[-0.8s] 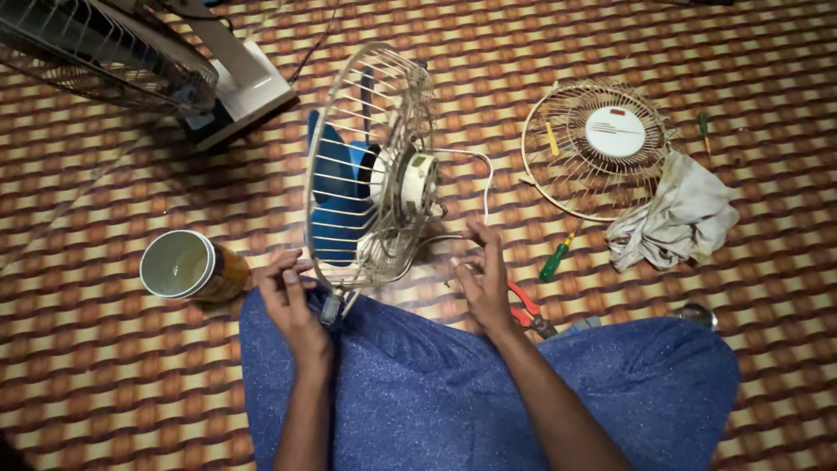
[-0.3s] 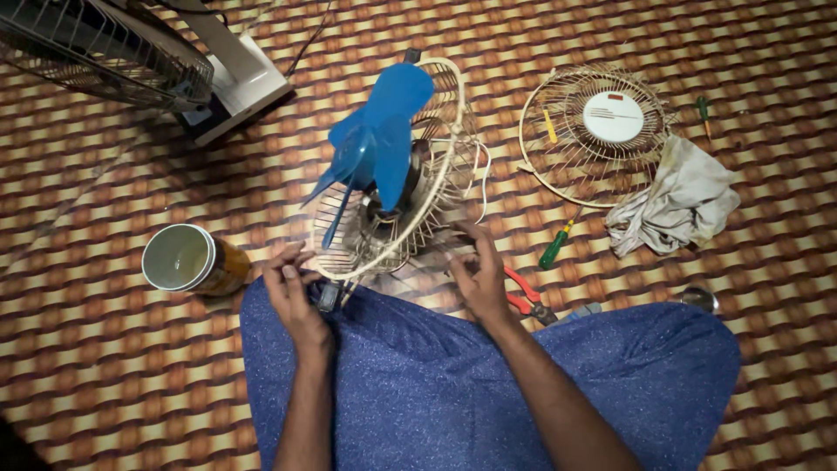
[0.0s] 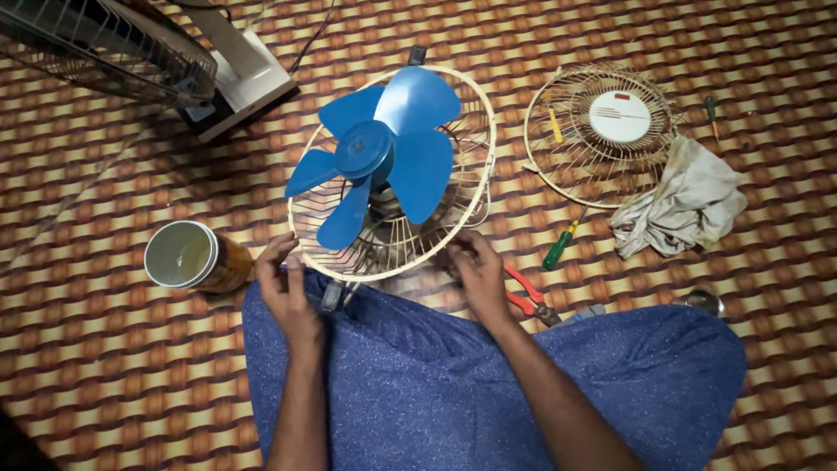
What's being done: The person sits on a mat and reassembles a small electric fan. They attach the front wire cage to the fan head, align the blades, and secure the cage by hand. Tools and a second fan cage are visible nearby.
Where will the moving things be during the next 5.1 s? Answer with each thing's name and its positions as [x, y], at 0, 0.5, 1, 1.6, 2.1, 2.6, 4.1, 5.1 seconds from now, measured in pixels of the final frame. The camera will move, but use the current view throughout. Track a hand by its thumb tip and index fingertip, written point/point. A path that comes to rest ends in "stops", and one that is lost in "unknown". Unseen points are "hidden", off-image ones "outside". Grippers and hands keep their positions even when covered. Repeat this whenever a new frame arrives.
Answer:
small fan with blue blades and cream wire cage: [391, 173] [412, 178] [417, 175] [415, 167] [411, 162] [413, 163] [413, 165] [392, 166]
left hand: [293, 255]/[291, 243] [331, 233]/[331, 219] [337, 230]/[340, 218] [327, 222]/[335, 214] [322, 222]/[329, 216] [323, 223]/[330, 217] [473, 258]/[425, 192] [468, 257]/[458, 207]
right hand: [452, 247]/[450, 229] [449, 224]/[442, 211] [443, 234]/[442, 218] [451, 220]/[439, 210] [450, 212]/[439, 208] [449, 210]/[437, 211] [458, 217]/[443, 209] [434, 225]/[424, 215]

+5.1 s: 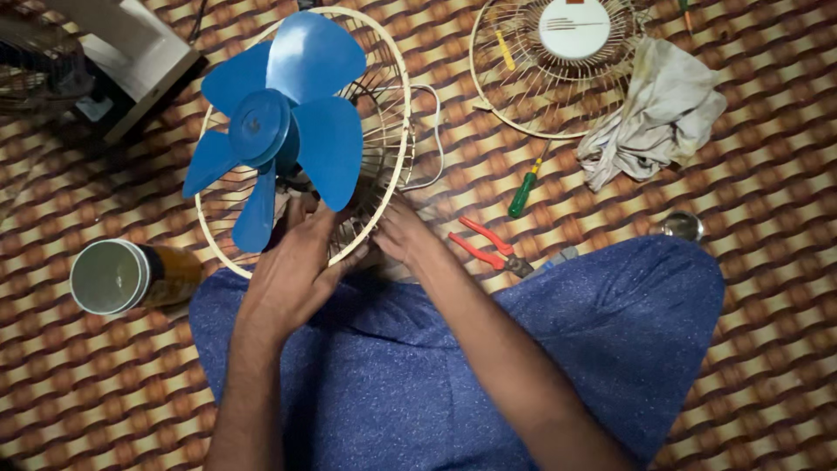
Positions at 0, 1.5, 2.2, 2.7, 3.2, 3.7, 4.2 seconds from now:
small fan with blue blades and cream wire cage: [303, 147] [319, 151] [316, 151] [300, 163] [300, 157] [266, 164] [231, 183]
left hand: [365, 247]/[347, 190] [354, 259]/[334, 201] [360, 255]/[336, 223] [311, 314]/[307, 295] [288, 251]/[296, 233] [281, 262]/[301, 248] [277, 289]/[179, 276]
right hand: [378, 198]/[367, 189] [383, 202]/[375, 191] [383, 188]/[370, 186] [441, 198]/[440, 183] [248, 237]/[281, 132] [121, 216]/[100, 142] [160, 246]/[126, 172]

